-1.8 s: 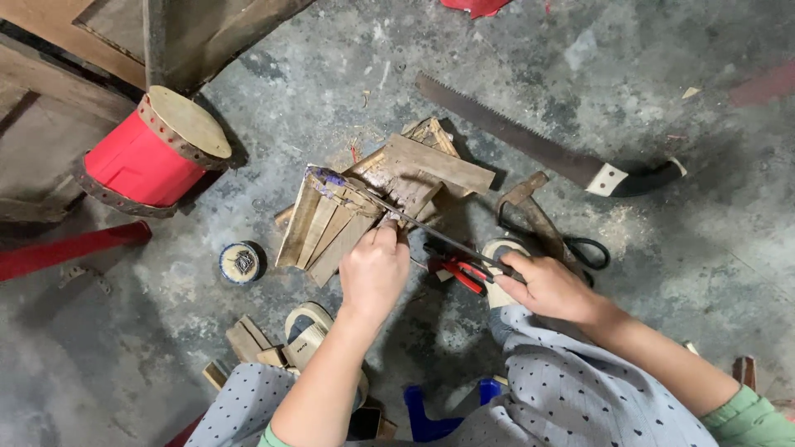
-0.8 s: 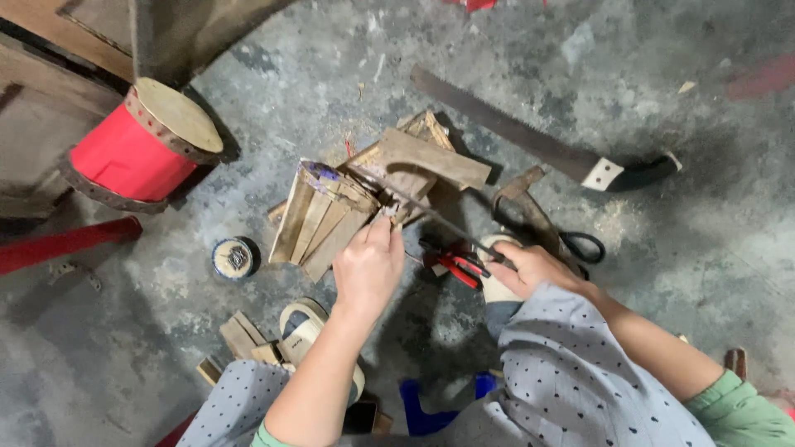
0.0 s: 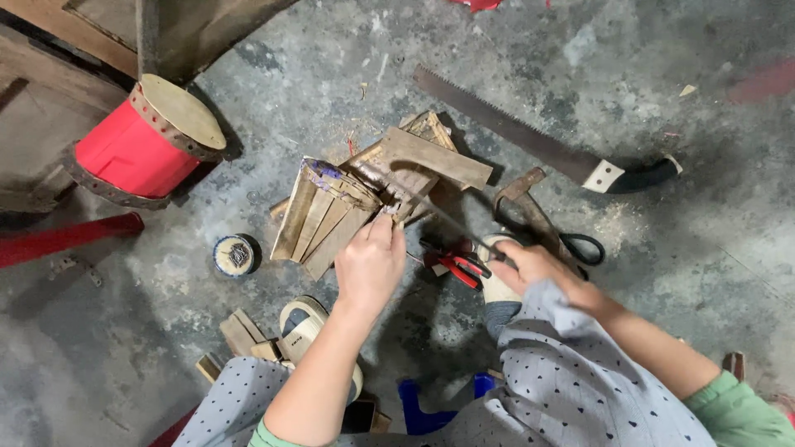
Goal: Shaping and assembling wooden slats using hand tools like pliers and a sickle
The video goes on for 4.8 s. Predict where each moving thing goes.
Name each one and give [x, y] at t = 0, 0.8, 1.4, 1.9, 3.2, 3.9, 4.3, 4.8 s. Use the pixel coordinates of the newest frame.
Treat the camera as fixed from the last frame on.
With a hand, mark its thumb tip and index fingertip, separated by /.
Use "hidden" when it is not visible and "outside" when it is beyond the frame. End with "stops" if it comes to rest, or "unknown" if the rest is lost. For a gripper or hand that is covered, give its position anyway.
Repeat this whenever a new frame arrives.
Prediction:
curved sickle: [445, 216] [457, 226] [443, 226] [476, 204] [440, 287] [445, 292] stops
light wooden slat: [395, 214] [401, 222] [399, 222] [417, 228] [496, 198] [490, 216] [461, 262] [461, 258]
left hand: [396, 229]/[389, 219] [399, 233]/[394, 227] [397, 232]/[391, 224] [412, 241]/[414, 228] [449, 252]/[450, 259] [419, 287]/[426, 296] [400, 302]/[416, 296] [411, 292]/[425, 298]
right hand: [493, 277]/[491, 262] [492, 268]/[493, 253] [490, 273]/[493, 254] [527, 255]/[530, 246] [485, 315]/[497, 325] [488, 318]/[515, 330] [490, 323]/[518, 337] [496, 321]/[511, 327]

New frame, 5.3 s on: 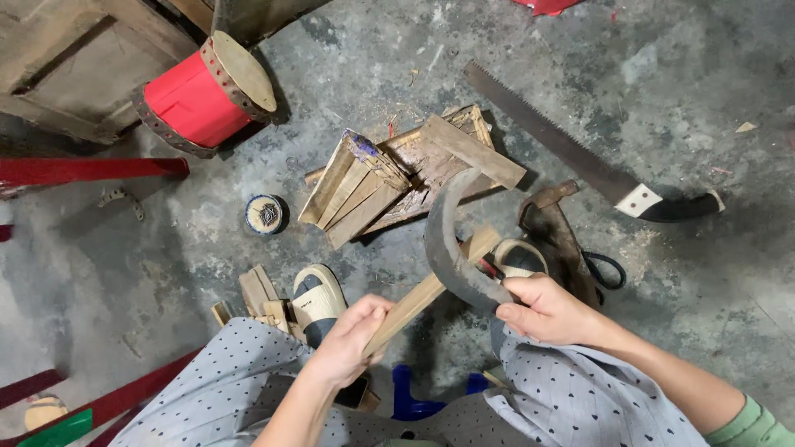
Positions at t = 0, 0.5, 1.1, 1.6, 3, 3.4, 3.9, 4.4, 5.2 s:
light wooden slat: [426, 292] [473, 254] [396, 309] [499, 180] [476, 247] [423, 282] [523, 196] [422, 289] [517, 216]
left hand: [385, 309]/[396, 319] [412, 281]/[426, 281] [339, 337]/[353, 341] [443, 250]/[459, 236] [407, 277]/[425, 272] [380, 303]/[399, 303] [448, 241]/[468, 231] [375, 303]/[390, 301] [432, 262]/[456, 261]

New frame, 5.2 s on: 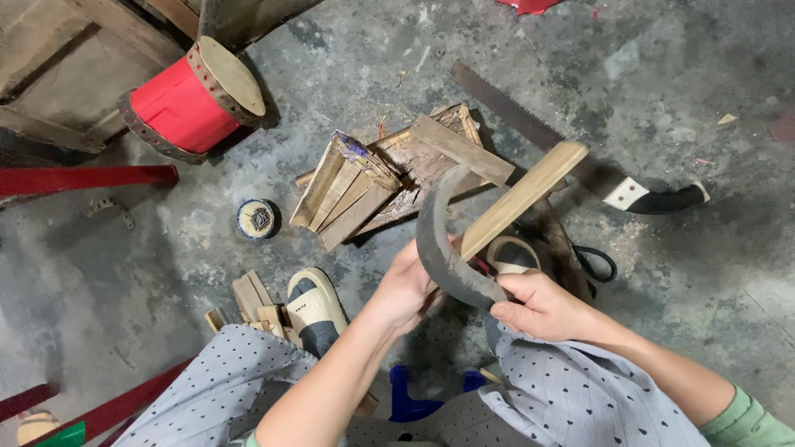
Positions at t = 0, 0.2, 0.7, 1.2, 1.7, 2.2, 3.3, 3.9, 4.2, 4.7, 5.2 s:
light wooden slat: [508, 211] [443, 269] [435, 270] [399, 289] [472, 246] [501, 193] [402, 307] [481, 234] [472, 224] [476, 209] [497, 207]
left hand: [426, 260]/[450, 258] [398, 288]/[416, 290] [394, 291]/[409, 288] [343, 298]/[363, 298] [415, 289]/[424, 275] [445, 243]/[458, 241] [360, 335]/[375, 316] [439, 264]/[451, 265] [441, 249]/[445, 277] [459, 261]/[476, 246] [466, 256]/[471, 269]
right hand: [488, 305]/[516, 321] [498, 308]/[512, 319] [497, 307]/[512, 313] [493, 304]/[520, 321] [491, 307]/[501, 307] [486, 305]/[503, 309] [496, 310]/[506, 311] [488, 305]/[500, 309] [487, 305]/[493, 306] stops

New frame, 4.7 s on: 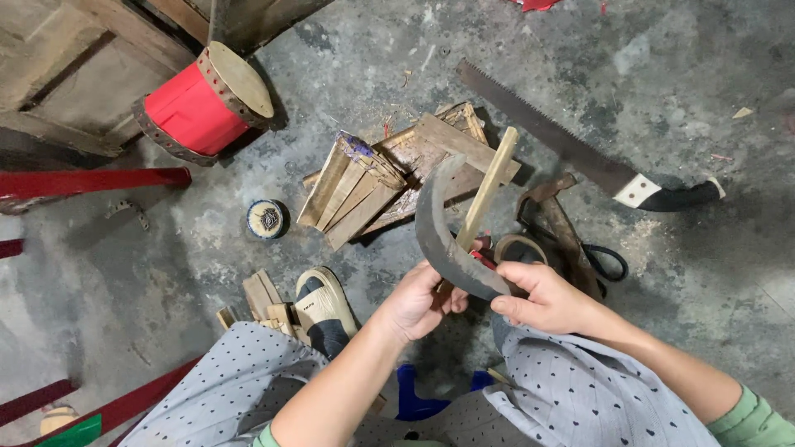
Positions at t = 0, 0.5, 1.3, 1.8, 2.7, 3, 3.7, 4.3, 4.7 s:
curved sickle: [450, 263] [448, 264] [451, 268] [450, 265] [443, 280] stops
light wooden slat: [479, 209] [500, 206] [432, 292] [499, 201] [475, 240] [449, 272] [467, 250] [441, 285] [436, 289]
left hand: [462, 261]/[479, 246] [469, 256]/[475, 269] [397, 314]/[408, 334] [443, 242]/[463, 265] [438, 280]/[432, 300] [407, 303]/[421, 316] [422, 285]/[428, 314] [401, 314]/[426, 309] [397, 319]/[422, 312]
right hand: [491, 304]/[496, 304] [489, 305]/[497, 306] [498, 309]/[500, 306] [491, 304]/[495, 304] [493, 316]/[502, 315] [495, 316]/[511, 318] stops

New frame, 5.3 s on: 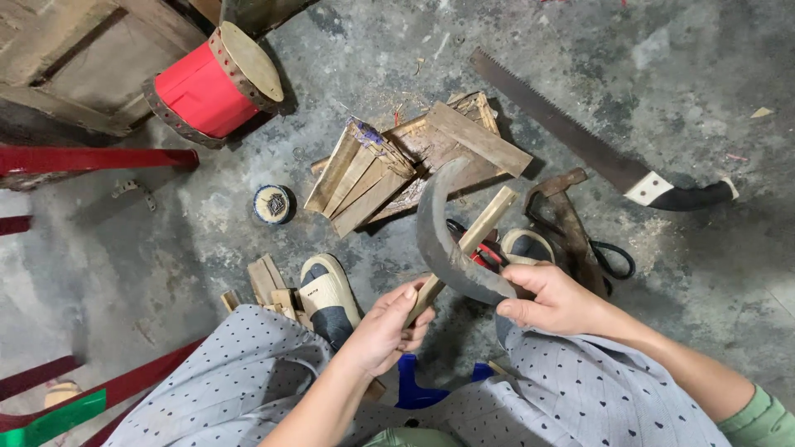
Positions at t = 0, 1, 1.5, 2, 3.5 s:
curved sickle: [450, 266] [450, 266] [475, 214] [463, 181] [470, 184]
light wooden slat: [460, 256] [425, 294] [398, 273] [457, 236] [480, 231]
left hand: [415, 287]/[442, 278] [385, 316]/[412, 314] [364, 297]/[399, 313] [412, 264]/[456, 273] [445, 269]/[474, 258]
right hand: [499, 307]/[512, 309] [501, 307]/[516, 309] [505, 256]/[515, 259] [489, 208]/[495, 196] [621, 164]/[612, 178]

